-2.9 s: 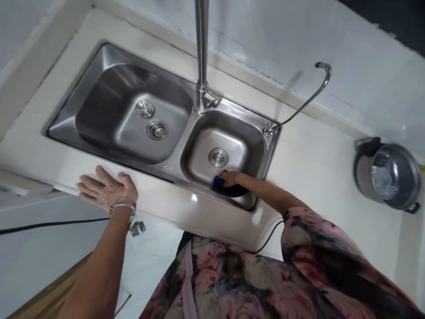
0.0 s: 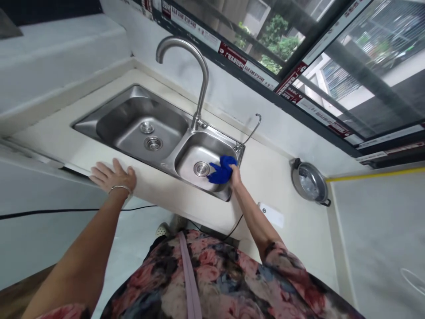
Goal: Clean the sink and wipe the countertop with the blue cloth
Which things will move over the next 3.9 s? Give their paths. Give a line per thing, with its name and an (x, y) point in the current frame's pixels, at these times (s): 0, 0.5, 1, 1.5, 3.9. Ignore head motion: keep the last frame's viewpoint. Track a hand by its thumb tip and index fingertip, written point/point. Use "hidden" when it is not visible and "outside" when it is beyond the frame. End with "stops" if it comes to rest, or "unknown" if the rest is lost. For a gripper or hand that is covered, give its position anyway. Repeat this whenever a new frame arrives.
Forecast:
blue cloth: (222, 170) (238, 162) (223, 190) (255, 177) (214, 182)
left hand: (131, 168)/(114, 163) (138, 172)/(129, 162) (139, 169)/(128, 162) (138, 170)/(128, 162) (156, 168)/(142, 158)
right hand: (232, 162)/(227, 161) (239, 165)/(241, 157) (225, 192)/(228, 187) (269, 171)/(265, 169) (220, 177)/(217, 176)

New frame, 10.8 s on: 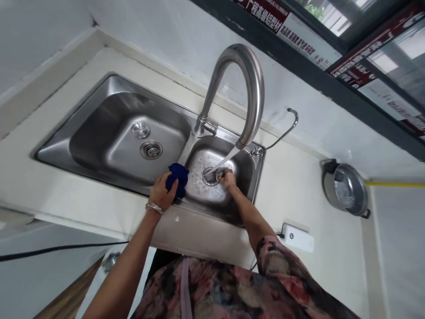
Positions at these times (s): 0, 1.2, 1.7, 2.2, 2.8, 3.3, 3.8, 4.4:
blue cloth: (177, 178) (220, 181) (220, 185) (186, 177) (198, 205) (176, 186) (185, 199) (167, 180)
round steel drain cover: (224, 174) (274, 171) stops
right hand: (219, 176)/(221, 173) (228, 172)/(228, 170) (216, 200)/(218, 189) (184, 177)/(187, 172) (203, 213)/(196, 203) (168, 195)/(168, 185) (184, 208)/(185, 204) (158, 187)/(161, 182)

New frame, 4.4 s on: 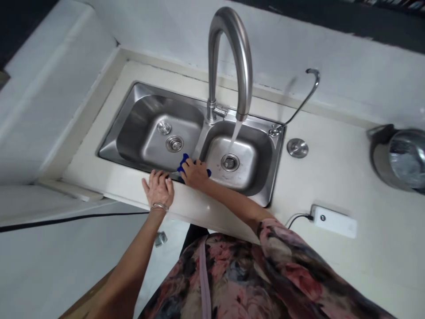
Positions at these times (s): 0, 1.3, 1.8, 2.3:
blue cloth: (188, 166) (207, 163) (228, 152) (220, 127)
left hand: (169, 180)/(168, 175) (197, 174)/(186, 163) (198, 170)/(185, 160) (199, 170)/(188, 161)
right hand: (181, 171)/(183, 168) (212, 154)/(208, 157) (231, 142)/(228, 145) (224, 135)/(219, 138)

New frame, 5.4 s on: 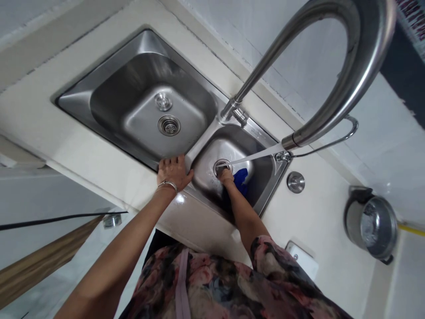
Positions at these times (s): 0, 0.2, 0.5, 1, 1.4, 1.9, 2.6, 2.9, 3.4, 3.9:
blue cloth: (240, 181) (240, 181) (240, 181) (230, 193) (286, 214) (299, 225) stops
round steel drain cover: (296, 183) (296, 183) (296, 183) (296, 183) (296, 183) (292, 176) (223, 169) stops

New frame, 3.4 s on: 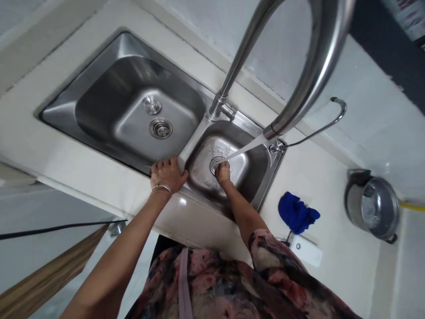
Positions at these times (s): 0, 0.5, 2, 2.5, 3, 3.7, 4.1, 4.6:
blue cloth: (297, 213) (297, 213) (297, 213) (297, 213) (297, 213) (297, 213) (290, 212) (272, 205)
left hand: (186, 172)/(175, 161) (185, 171)/(174, 162) (186, 171)/(174, 160) (186, 171)/(175, 162) (186, 172)/(175, 163) (186, 171)/(175, 164) (185, 170)/(175, 159) (214, 179)/(219, 174)
right hand: (217, 169)/(219, 164) (222, 128)/(230, 117) (223, 119)/(226, 112) unknown

